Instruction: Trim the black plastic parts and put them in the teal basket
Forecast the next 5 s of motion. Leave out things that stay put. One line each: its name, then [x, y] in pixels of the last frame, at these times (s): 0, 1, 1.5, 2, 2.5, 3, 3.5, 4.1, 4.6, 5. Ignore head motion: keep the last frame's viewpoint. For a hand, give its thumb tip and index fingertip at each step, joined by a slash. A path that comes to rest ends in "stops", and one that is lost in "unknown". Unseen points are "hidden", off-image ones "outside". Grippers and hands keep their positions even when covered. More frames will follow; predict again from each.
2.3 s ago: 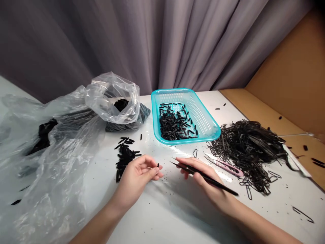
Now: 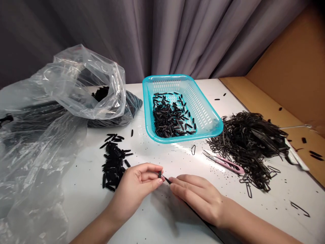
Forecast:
black tweezers: [193, 209] [202, 189] [201, 205] [168, 181] [199, 207] [197, 203] [208, 180] [205, 180] [203, 185] [200, 181]
small black plastic part: [159, 175] [160, 176] [160, 177] [160, 177] [152, 167] [152, 169] [158, 172] [158, 174] [160, 175] [160, 176]
left hand: [163, 178]/[163, 170] [163, 183]/[165, 171] [165, 183]/[164, 172] [165, 180]/[163, 176] [149, 160]/[155, 166] [150, 163]/[147, 169] [156, 167]/[154, 173] [160, 177]/[162, 170] [162, 179]/[164, 173] [162, 178]/[165, 173]
right hand: [187, 196]/[172, 188] [179, 186]/[174, 185] [180, 189]/[171, 190] [185, 202]/[172, 189] [185, 189]/[177, 182] [185, 186]/[175, 179] [185, 173]/[181, 164] [184, 178]/[181, 176] [182, 185]/[176, 183] [180, 181]/[175, 181]

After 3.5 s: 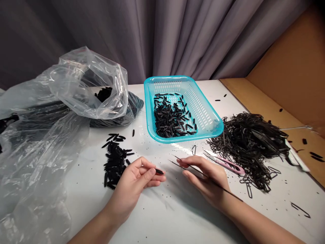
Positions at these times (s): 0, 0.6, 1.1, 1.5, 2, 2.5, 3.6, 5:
black tweezers: [208, 179] [206, 179] [204, 184] [201, 180] [198, 175] [195, 170] [203, 186] [191, 172]
small black plastic part: [159, 171] [159, 173] [161, 174] [161, 175] [161, 175] [164, 179] [163, 177] [168, 186]
left hand: [157, 167]/[155, 172] [161, 176]/[163, 170] [163, 178]/[165, 172] [163, 178]/[166, 173] [163, 178]/[164, 174] [164, 181]/[166, 178] [164, 180]/[167, 175] [168, 188]/[169, 185]
right hand: [185, 172]/[182, 164] [185, 178]/[181, 175] [183, 184]/[177, 182] [180, 181]/[175, 181] [180, 176]/[176, 178] [181, 172]/[181, 175] [182, 185]/[177, 184] [182, 175]/[180, 179]

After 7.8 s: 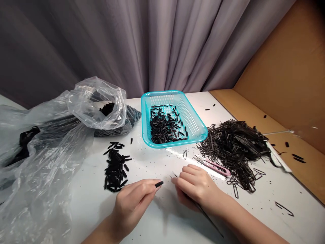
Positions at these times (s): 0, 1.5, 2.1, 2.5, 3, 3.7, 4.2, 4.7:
black tweezers: [198, 205] [196, 202] [193, 189] [192, 192] [193, 191] [185, 170] [185, 170] [187, 175]
small black plastic part: [159, 184] [168, 188] hidden hidden hidden hidden hidden hidden
small black plastic part: hidden hidden hidden [128, 161] [128, 156] [156, 175] stops
left hand: [154, 190]/[158, 194] [165, 196]/[167, 197] [149, 143]/[154, 133] [128, 155]/[128, 159] [129, 154]/[131, 157] [160, 179]/[159, 172] [156, 174]/[158, 169] [157, 176]/[160, 169]
right hand: [178, 185]/[172, 185] [178, 185]/[165, 176] [178, 178]/[168, 171] [176, 180]/[167, 175] [177, 180]/[167, 176] [172, 175]/[170, 171] [173, 175]/[170, 171] [172, 179]/[168, 175]

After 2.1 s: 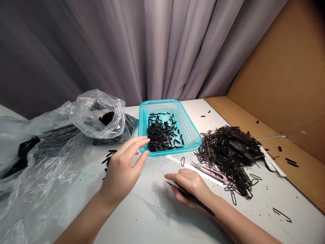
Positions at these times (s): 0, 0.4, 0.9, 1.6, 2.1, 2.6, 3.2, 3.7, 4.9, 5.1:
black tweezers: [190, 197] [189, 199] [190, 199] [182, 177] [182, 178] [184, 182] [180, 176] [176, 189] [173, 191] [180, 181]
small black plastic part: hidden [126, 169] [127, 165] [154, 183] [153, 181] [154, 183] stops
left hand: [147, 151]/[151, 141] [126, 163]/[127, 168] [127, 162]/[130, 165] [158, 187]/[157, 180] [153, 182]/[156, 176] [155, 185]/[158, 177] [157, 187]/[160, 181] [157, 187]/[161, 182] [156, 186]/[160, 181] [156, 185]/[159, 179]
right hand: [176, 185]/[166, 179] [174, 188]/[164, 183] [174, 188]/[165, 184] [169, 183]/[167, 179] [171, 182]/[167, 179] [170, 187]/[165, 183] [168, 180]/[166, 184] [169, 196]/[165, 197] [164, 197]/[160, 198] [170, 185]/[169, 190]

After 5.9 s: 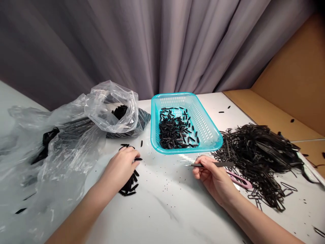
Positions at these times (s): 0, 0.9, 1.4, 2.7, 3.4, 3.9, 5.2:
black tweezers: [210, 165] [206, 179] [206, 182] [202, 185] [206, 187] stops
small black plastic part: [138, 159] [167, 177] [167, 181] [169, 183] stops
left hand: [140, 159]/[141, 160] [169, 180]/[169, 175] [169, 184]/[172, 181] [172, 189]/[173, 180] stops
right hand: [199, 159]/[197, 165] [189, 180]/[186, 178] [187, 182]/[184, 183] [184, 184]/[182, 188] [187, 186]/[182, 184] stops

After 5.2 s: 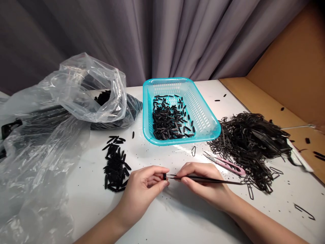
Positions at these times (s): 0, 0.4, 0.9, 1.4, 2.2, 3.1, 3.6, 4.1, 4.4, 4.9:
black tweezers: [204, 180] [204, 181] [203, 179] [198, 170] [199, 170] [203, 175] [202, 174] [202, 175] [205, 175] [207, 178]
small black plastic part: [165, 176] [165, 177] [166, 181] [167, 182] [165, 177] [164, 175] [168, 167] hidden hidden hidden
small black plastic part: [133, 135] [133, 135] [133, 135] [133, 135] [133, 135] [133, 135] [133, 135] [134, 134] [136, 138] [163, 175]
left hand: [168, 181]/[169, 172] [167, 182]/[171, 173] [167, 184]/[175, 178] [169, 186]/[176, 182] [170, 183]/[170, 172] [169, 183]/[168, 170] [170, 175]/[168, 182] [135, 136]/[138, 138] [137, 141]/[138, 139] [165, 176]/[166, 172]
right hand: [183, 180]/[178, 179] [183, 181]/[177, 181] [184, 183]/[180, 184] [184, 176]/[181, 178] [183, 174]/[182, 177] [186, 179]/[181, 177] [183, 173]/[182, 175] [182, 171]/[182, 176] [185, 170]/[184, 174] [186, 179]/[183, 176]

